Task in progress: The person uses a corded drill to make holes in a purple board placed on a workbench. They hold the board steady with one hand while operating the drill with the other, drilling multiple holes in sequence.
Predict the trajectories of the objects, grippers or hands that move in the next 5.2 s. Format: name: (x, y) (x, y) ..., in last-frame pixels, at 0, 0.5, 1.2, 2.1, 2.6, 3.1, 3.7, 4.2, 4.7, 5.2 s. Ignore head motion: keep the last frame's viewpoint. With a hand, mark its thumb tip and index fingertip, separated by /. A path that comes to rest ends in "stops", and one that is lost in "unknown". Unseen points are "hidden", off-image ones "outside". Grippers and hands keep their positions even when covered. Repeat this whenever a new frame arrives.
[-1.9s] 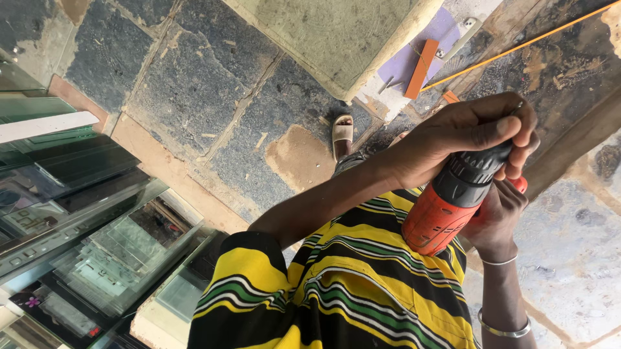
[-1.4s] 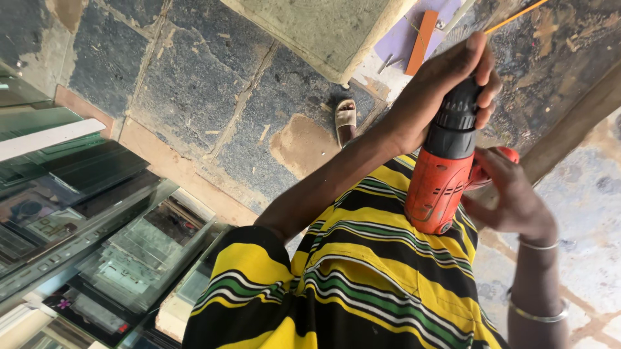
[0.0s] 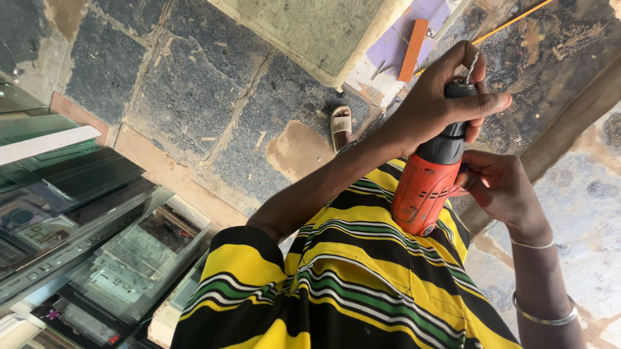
red corded electric drill: (434, 174) (438, 175) (440, 186) (447, 179) (446, 175) (449, 181) (448, 179) (450, 181) stops
left hand: (506, 104)/(477, 80) (509, 118)/(483, 86) (501, 121)/(478, 93) (523, 122)/(529, 73) (518, 108)/(516, 68) (538, 122)/(531, 80) (563, 127)/(564, 83) (530, 114)/(527, 81) (534, 112)/(532, 75) (528, 110)/(526, 74)
right hand: (453, 177)/(445, 162) (460, 195)/(450, 166) (435, 190)/(450, 178) (440, 176)/(471, 152) (452, 207)/(457, 155) (453, 206)/(443, 163) (444, 200)/(441, 158) (447, 203)/(440, 165) (445, 181)/(465, 170) (444, 178)/(463, 166)

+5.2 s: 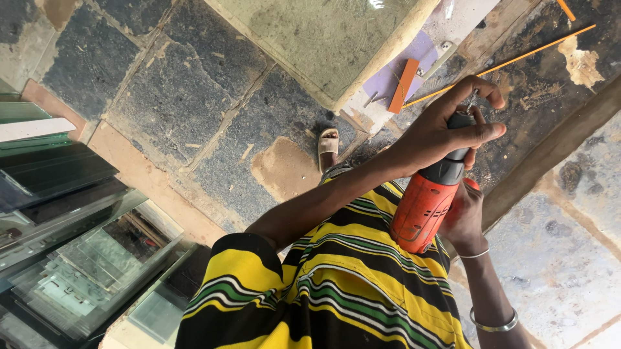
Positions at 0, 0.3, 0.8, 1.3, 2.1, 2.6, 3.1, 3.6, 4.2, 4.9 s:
red corded electric drill: (432, 196) (432, 196) (432, 197) (432, 197) (428, 193) (426, 194) (422, 196) (414, 192) (430, 170) (559, 161)
left hand: (497, 136)/(497, 107) (492, 137)/(495, 109) (494, 139)/(498, 109) (492, 139)/(501, 108) (477, 128)/(476, 110) (474, 134)/(474, 110) (466, 134)/(465, 112) (435, 120)/(426, 102) (443, 83)/(423, 74) (393, 130)/(388, 127)
right hand: (423, 195)/(441, 185) (423, 198)/(442, 189) (425, 197)/(443, 190) (424, 198)/(443, 184) (422, 203)/(446, 191) (422, 201)/(448, 195) (421, 208)/(443, 194) (438, 199)/(447, 191) (458, 185)/(457, 159) (540, 168)/(523, 153)

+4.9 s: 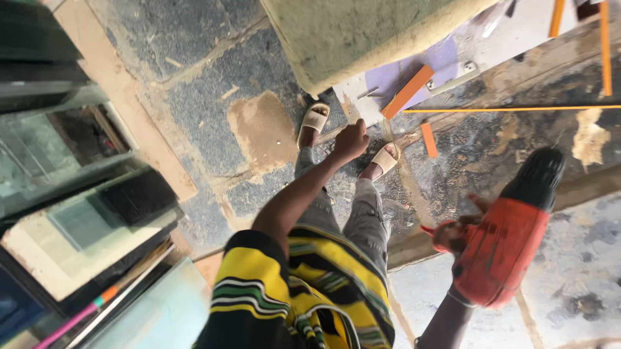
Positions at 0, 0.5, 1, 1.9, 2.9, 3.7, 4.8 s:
red corded electric drill: (505, 240) (531, 169) (532, 181) (445, 133) (426, 120) (426, 117) (425, 114)
long orange wooden block: (407, 92) (407, 92) (385, 90) (388, 115) stops
left hand: (365, 136)/(360, 131) (396, 108)/(383, 82) (368, 109)/(364, 95) (395, 104)/(388, 91) (390, 105)/(390, 90) stops
right hand: (484, 242)/(475, 217) (519, 195)/(490, 162) (543, 190)/(523, 163) (425, 149)/(421, 142) (410, 137)/(410, 130) (410, 134)/(410, 128) (409, 131)/(410, 123)

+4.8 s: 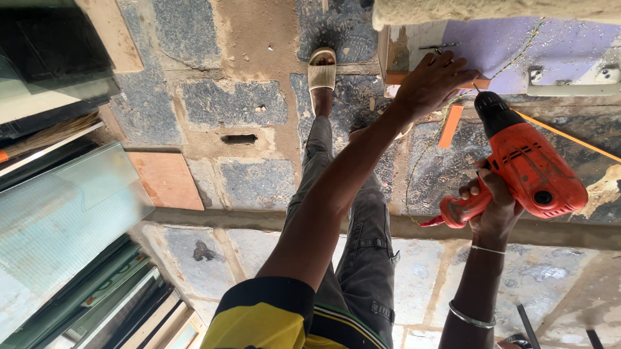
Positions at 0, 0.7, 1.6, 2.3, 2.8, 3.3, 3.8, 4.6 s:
red corded electric drill: (526, 165) (525, 164) (527, 147) (543, 146) (538, 147) (535, 146) (534, 144) (539, 118)
right hand: (486, 174)/(493, 162) (483, 174)/(491, 161) (486, 165)/(489, 154) (510, 163)/(513, 152) (501, 165)/(505, 152) (496, 164)/(503, 149) (493, 164)/(499, 151) (509, 152)/(511, 133)

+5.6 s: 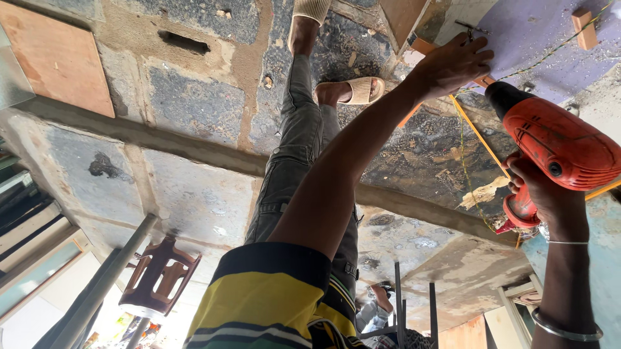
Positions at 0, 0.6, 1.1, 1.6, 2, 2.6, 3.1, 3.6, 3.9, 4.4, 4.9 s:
red corded electric drill: (549, 142) (551, 141) (554, 141) (535, 142) (542, 139) (530, 137) (523, 147) (502, 140) (515, 147) (514, 141) (536, 138)
left hand: (472, 70)/(477, 65) (468, 65)/(474, 57) (468, 65)/(474, 55) (461, 69)/(475, 52) (466, 65)/(473, 54) (460, 68)/(478, 56) (467, 63)/(481, 56) (462, 69)/(477, 57) (466, 65)/(477, 59) (469, 71)/(483, 63) (464, 72)/(478, 61)
right hand: (511, 163)/(513, 162) (510, 161)/(513, 158) (512, 159)/(514, 156) (494, 161)/(495, 155) (494, 157)/(499, 147) (489, 159)/(491, 157) (478, 163)/(481, 161) (473, 159)/(504, 130) (476, 158)/(485, 145) (487, 156)/(498, 142) (493, 150)/(502, 142)

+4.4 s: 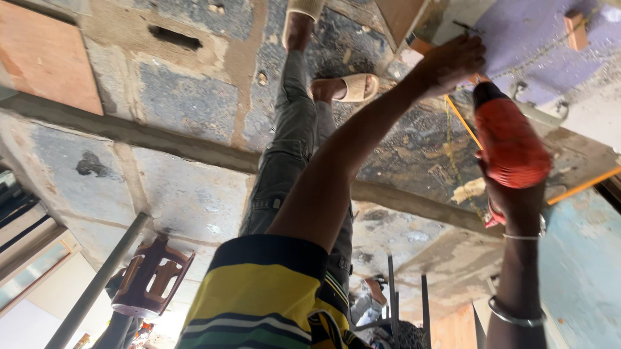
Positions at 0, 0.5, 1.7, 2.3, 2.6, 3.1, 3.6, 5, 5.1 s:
red corded electric drill: (507, 140) (528, 137) (537, 137) (508, 145) (528, 153) (488, 144) (494, 149) (480, 127) (504, 129)
right hand: (482, 155)/(492, 141) (488, 149)/(495, 141) (497, 152)/(498, 146) (467, 156)/(475, 150) (492, 158)/(496, 151) (461, 157)/(472, 149) (452, 150)/(463, 144) (442, 136)/(457, 134) (462, 138)/(476, 132)

